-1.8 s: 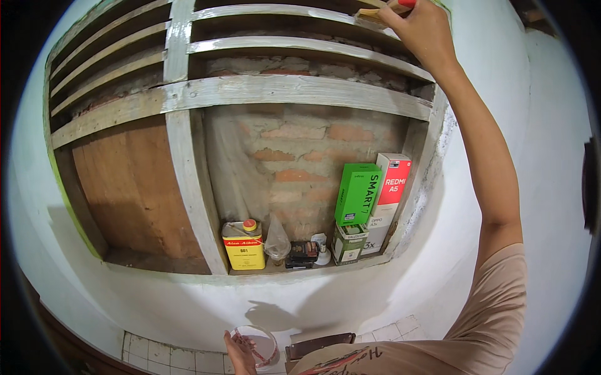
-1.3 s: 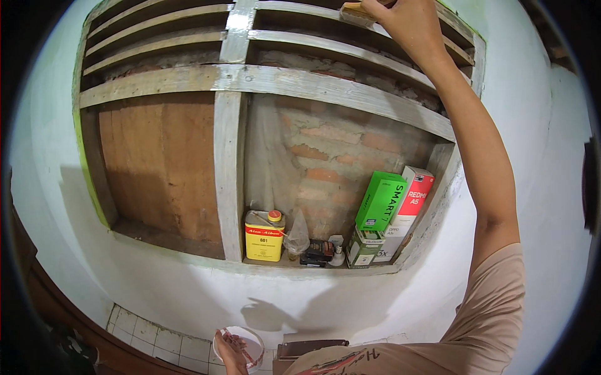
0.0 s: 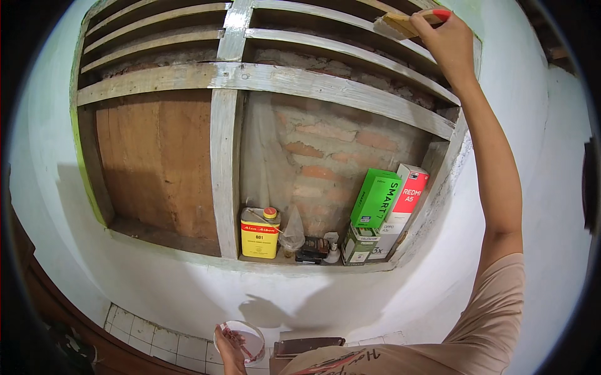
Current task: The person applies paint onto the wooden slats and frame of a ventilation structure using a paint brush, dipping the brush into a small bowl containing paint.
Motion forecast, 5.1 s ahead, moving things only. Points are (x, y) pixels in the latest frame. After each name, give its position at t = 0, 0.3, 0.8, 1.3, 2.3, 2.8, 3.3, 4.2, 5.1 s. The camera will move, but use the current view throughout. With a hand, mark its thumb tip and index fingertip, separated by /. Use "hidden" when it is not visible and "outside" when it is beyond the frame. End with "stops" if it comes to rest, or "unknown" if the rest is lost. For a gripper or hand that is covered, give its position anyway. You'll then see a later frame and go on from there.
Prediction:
wooden paint brush with red tip: (408, 23) (356, 9) (298, 0) (442, 49) (489, 87) (431, 164) (332, 282) hidden (277, 309)
small white paint pail with handle: (240, 343) (239, 349) (236, 358) (246, 341) (267, 332) (271, 333) (276, 323) (287, 309) (287, 312)
left hand: (215, 325)/(230, 329) (214, 331)/(230, 334) (210, 341)/(225, 343) (221, 321)/(237, 326) (244, 308)/(257, 314) (246, 309)/(259, 313) (245, 304)/(264, 308) (258, 290)/(274, 294) (254, 293)/(273, 295)
right hand: (414, 18)/(418, 21) (352, 1)/(375, 6) outside (455, 45)/(455, 51) (493, 91)/(496, 89) (446, 177)/(447, 168) (342, 279)/(338, 276) (277, 324)/(275, 325) (281, 314)/(276, 312)

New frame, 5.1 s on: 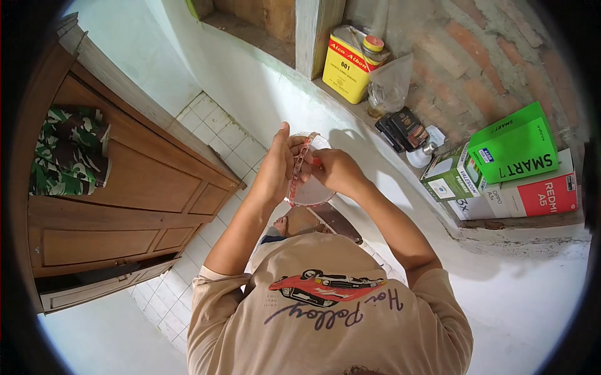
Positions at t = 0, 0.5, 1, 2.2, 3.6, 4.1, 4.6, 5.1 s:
wooden paint brush with red tip: (315, 161) (338, 150) (431, 116) hidden hidden hidden hidden hidden
small white paint pail with handle: (306, 171) (281, 159) (269, 162) (290, 169) (297, 168) stops
left hand: (283, 123)/(312, 142) (246, 116)/(281, 128) (240, 122)/(262, 136) (276, 127)/(292, 144) (286, 126)/(301, 144) stops
right hand: (313, 170)/(312, 163) (368, 153)/(356, 149) (471, 143)/(460, 124) unknown

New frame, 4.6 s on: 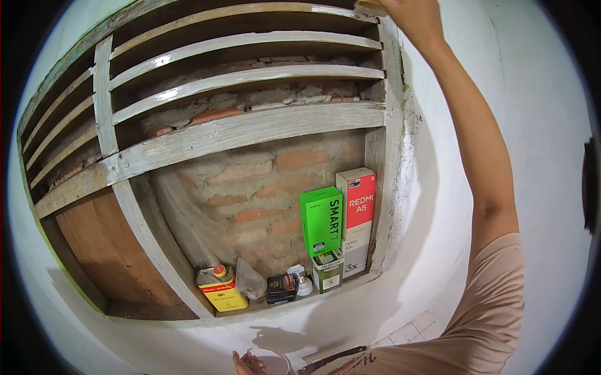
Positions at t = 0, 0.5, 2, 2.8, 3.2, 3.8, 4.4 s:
wooden paint brush with red tip: (372, 7) (383, 8) outside outside outside outside outside
small white paint pail with handle: (266, 364) (265, 363) (263, 371) outside outside outside outside
left hand: (233, 351)/(251, 353) (232, 352)/(250, 353) (231, 361)/(248, 361) (230, 366)/(246, 365) (228, 365)/(245, 364) (226, 372)/(241, 373) (228, 374)/(243, 374)

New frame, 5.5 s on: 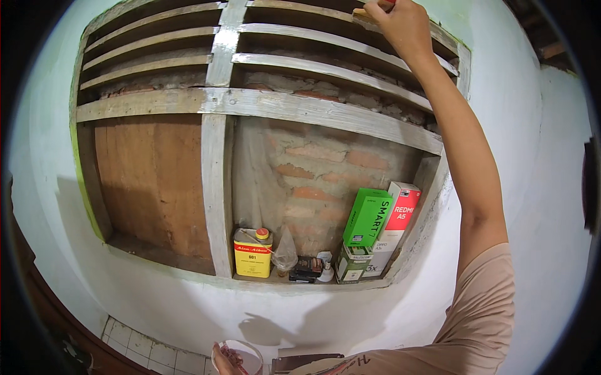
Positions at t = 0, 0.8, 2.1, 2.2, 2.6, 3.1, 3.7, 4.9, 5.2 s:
wooden paint brush with red tip: (368, 13) outside (324, 1) (341, 2) (337, 2) (415, 23) outside (338, 4) (412, 24)
small white paint pail with handle: (239, 360) (232, 372) (236, 363) (235, 364) (236, 364) (237, 361) (232, 372) (231, 366) (235, 355)
left hand: (213, 343)/(228, 347) (209, 358)/(220, 360) (214, 346)/(226, 353) (214, 346)/(226, 353) (216, 348)/(227, 354) (216, 344)/(228, 351) (211, 357)/(224, 362) (211, 348)/(222, 357) (213, 339)/(226, 346)
right hand: outside/(385, 6) outside outside outside outside (413, 8)/(425, 15) outside outside (426, 14)/(432, 21)

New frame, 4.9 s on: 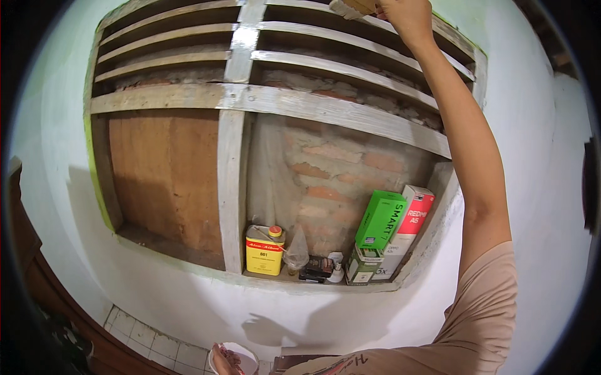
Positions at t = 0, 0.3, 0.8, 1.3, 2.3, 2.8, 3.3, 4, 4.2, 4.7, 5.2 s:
wooden paint brush with red tip: (360, 6) (431, 28) (455, 46) (496, 78) (430, 210) (314, 309) (310, 317) (303, 322) (302, 324) (300, 328) (278, 333)
small white paint pail with handle: (234, 361) (239, 351) (249, 345) (254, 343) (263, 345) (265, 352) (270, 355) (276, 353) (275, 355) (270, 360) (253, 350)
left hand: (215, 342)/(226, 352) (218, 333)/(230, 341) (228, 326)/(239, 334) (233, 323)/(244, 330) (245, 324)/(258, 333) (243, 336)/(257, 341) (247, 343)/(257, 345) (254, 346)/(267, 347) (251, 347)/(264, 348) (249, 350)/(261, 352) (220, 337)/(242, 337)
right hand: outside (445, 19)/(451, 26) (459, 36)/(467, 42) (501, 72)/(504, 76) (447, 218)/(445, 217) (324, 310)/(321, 308) (318, 316)/(313, 315) (310, 319)/(306, 319) (308, 320)/(303, 320) (310, 325)/(303, 323) (286, 333)/(279, 329)

